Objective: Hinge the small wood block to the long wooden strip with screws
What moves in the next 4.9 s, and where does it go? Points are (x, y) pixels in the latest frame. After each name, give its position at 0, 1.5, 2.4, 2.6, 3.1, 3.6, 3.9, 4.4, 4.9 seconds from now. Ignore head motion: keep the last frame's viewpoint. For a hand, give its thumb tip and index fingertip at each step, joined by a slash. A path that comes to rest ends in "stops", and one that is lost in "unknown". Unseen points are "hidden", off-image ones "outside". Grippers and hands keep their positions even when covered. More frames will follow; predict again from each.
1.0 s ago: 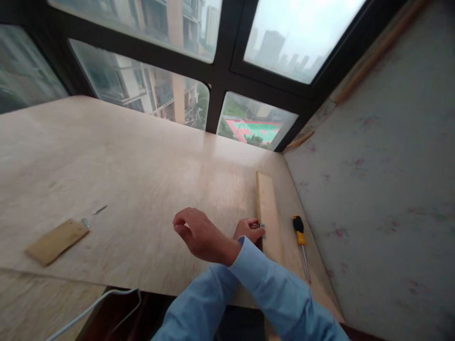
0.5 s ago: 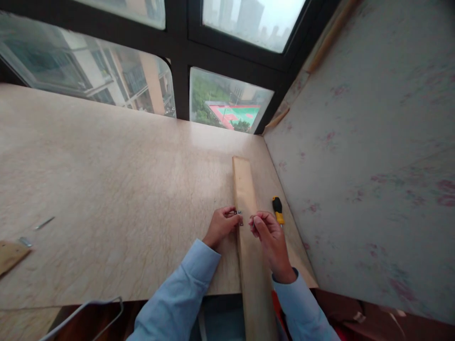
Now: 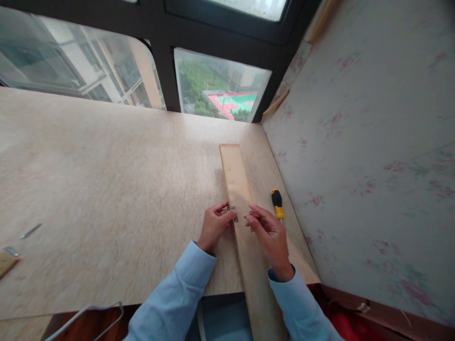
yellow and black screwdriver: (279, 210) (279, 210) (277, 210) (285, 211) (297, 229) (285, 225) (281, 223) (281, 222) (270, 220)
small metal screw: (245, 217) (237, 219) stops
right hand: (249, 218)/(249, 207) (261, 217)/(258, 205) (276, 213)/(276, 203) (285, 217)/(285, 204) (286, 235)/(303, 210) (276, 229)/(291, 205) (273, 230)/(286, 205) (273, 228)/(287, 203) (252, 227)/(264, 201)

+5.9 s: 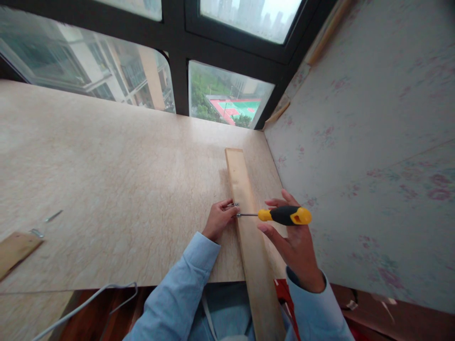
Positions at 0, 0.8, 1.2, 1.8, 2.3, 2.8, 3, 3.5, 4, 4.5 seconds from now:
right hand: (262, 223)/(278, 194) (272, 225)/(284, 194) (264, 224)/(289, 191) (261, 226)/(292, 192) (258, 223)/(291, 190) (263, 223)/(284, 194) (261, 224)/(292, 190) (257, 225)/(293, 188) (257, 220)/(291, 187) (269, 220)/(280, 191)

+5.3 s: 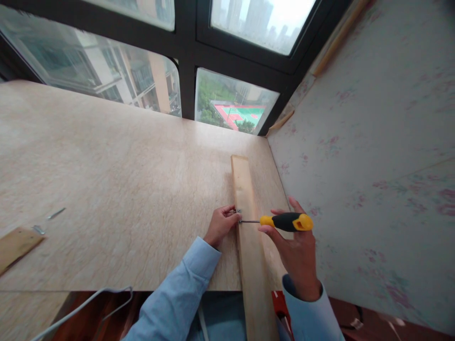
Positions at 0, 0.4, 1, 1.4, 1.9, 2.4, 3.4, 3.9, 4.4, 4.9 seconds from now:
right hand: (262, 224)/(285, 199) (268, 228)/(273, 206) (266, 229)/(269, 215) (272, 232)/(280, 206) (261, 231)/(281, 206) (267, 230)/(266, 219) (266, 235)/(267, 213) (265, 231)/(287, 204) (259, 229)/(284, 201) (264, 231)/(278, 206)

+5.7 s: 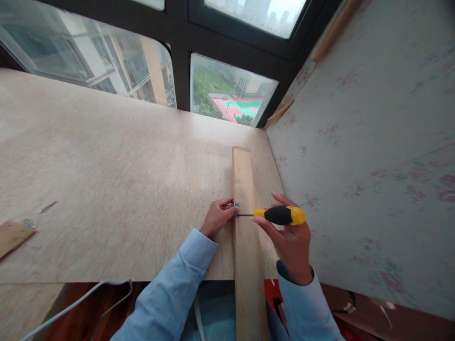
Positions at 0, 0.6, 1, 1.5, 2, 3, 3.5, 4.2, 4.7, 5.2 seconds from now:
yellow and black screwdriver: (271, 215) (268, 223) (273, 217) (271, 218) (273, 220) (271, 217) (266, 223) (264, 222) stops
right hand: (255, 218)/(273, 194) (264, 229)/(266, 204) (254, 221)/(272, 194) (261, 223)/(267, 204) (266, 228)/(271, 203) (256, 222)/(270, 201) (264, 231)/(266, 205) (259, 229)/(260, 205) (252, 225)/(263, 201) (252, 222)/(261, 212)

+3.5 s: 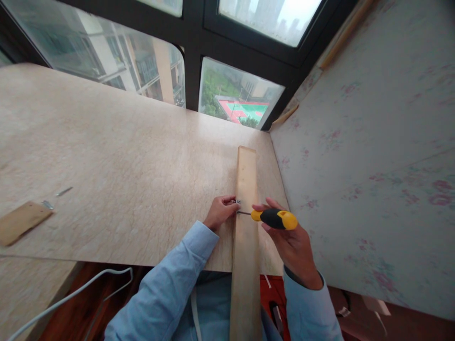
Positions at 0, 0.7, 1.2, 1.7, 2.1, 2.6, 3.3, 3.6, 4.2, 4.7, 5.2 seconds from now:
yellow and black screwdriver: (267, 217) (264, 215) (267, 213) (266, 214) (267, 213) (266, 211) (268, 214) (267, 213) (271, 206) (277, 195) (283, 201)
right hand: (264, 224)/(267, 200) (259, 222)/(261, 199) (253, 218)/(265, 197) (253, 216)/(262, 207) (262, 218)/(269, 193) (250, 216)/(265, 200) (249, 211)/(261, 203) (256, 214)/(267, 190) (253, 203)/(266, 206) (263, 192)/(270, 195) (278, 202)/(283, 192)

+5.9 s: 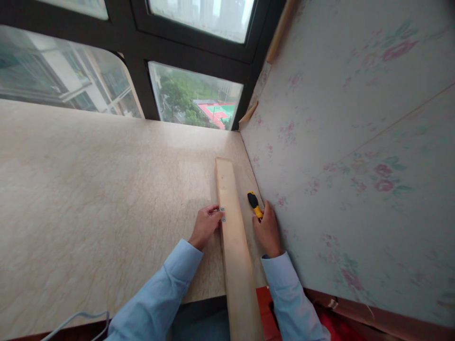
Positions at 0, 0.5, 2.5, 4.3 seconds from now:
left hand: (225, 213)/(226, 207) (226, 210)/(229, 211) (221, 214)/(223, 204) outside
right hand: (255, 214)/(264, 199) (254, 219)/(259, 205) (255, 229)/(260, 216) unknown

